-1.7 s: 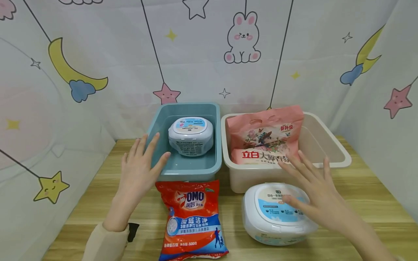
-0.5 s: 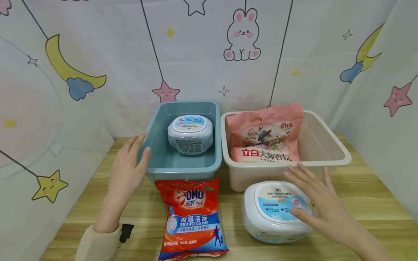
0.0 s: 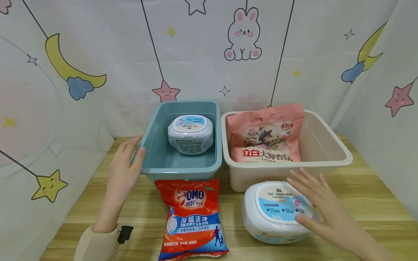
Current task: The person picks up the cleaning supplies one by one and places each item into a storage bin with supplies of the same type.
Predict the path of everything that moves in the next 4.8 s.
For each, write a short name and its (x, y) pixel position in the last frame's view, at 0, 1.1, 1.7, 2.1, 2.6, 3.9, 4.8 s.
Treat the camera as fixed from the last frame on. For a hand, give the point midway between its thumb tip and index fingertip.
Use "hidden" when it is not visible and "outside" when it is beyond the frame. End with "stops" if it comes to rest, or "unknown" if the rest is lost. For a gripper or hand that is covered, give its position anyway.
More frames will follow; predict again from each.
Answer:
left hand: (141, 141) (137, 144) (133, 145) (135, 147) (135, 149) (133, 153) (135, 153)
right hand: (285, 197) (287, 202) (288, 205) (288, 208) (286, 208) (284, 211) (283, 211)

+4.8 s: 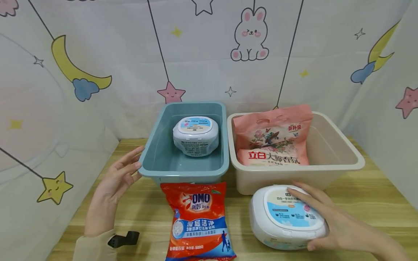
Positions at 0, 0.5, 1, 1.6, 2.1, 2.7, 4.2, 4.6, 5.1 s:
right hand: (292, 216) (291, 216) (290, 215) (289, 215) (288, 214) (288, 214) (286, 213) stops

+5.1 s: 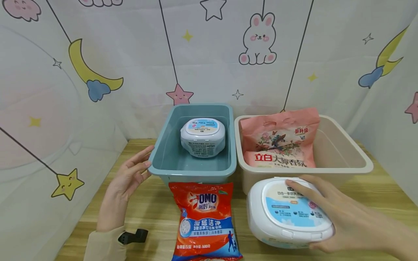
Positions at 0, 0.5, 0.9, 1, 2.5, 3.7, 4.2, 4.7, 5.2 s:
white laundry pod box with blue label: (291, 212) (290, 212) (288, 210) (288, 209) (276, 194) (260, 184) (253, 178) (247, 173) (241, 162)
right hand: (292, 212) (291, 212) (288, 211) (287, 211) (277, 198) (264, 187) (258, 180) (251, 176) (245, 165)

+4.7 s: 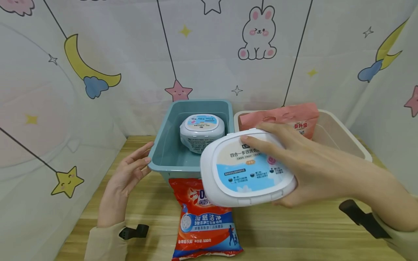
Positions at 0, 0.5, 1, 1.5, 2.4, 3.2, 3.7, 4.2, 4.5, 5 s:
white laundry pod box with blue label: (248, 169) (242, 158) (236, 153) (225, 153) (217, 149) (209, 141) (201, 136) (199, 133) (198, 133) (194, 134)
right hand: (252, 172) (246, 161) (240, 154) (231, 155) (223, 150) (213, 140) (207, 132) (201, 127) (198, 126) (193, 127)

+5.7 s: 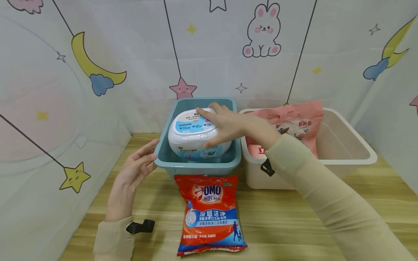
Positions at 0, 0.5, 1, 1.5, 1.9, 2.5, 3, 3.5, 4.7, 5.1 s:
white laundry pod box with blue label: (199, 135) (200, 137) (199, 141) (200, 144) (200, 146) (201, 147) hidden hidden (202, 151) (203, 151)
right hand: (197, 128) (197, 132) (196, 136) (195, 139) (195, 140) (196, 142) unknown

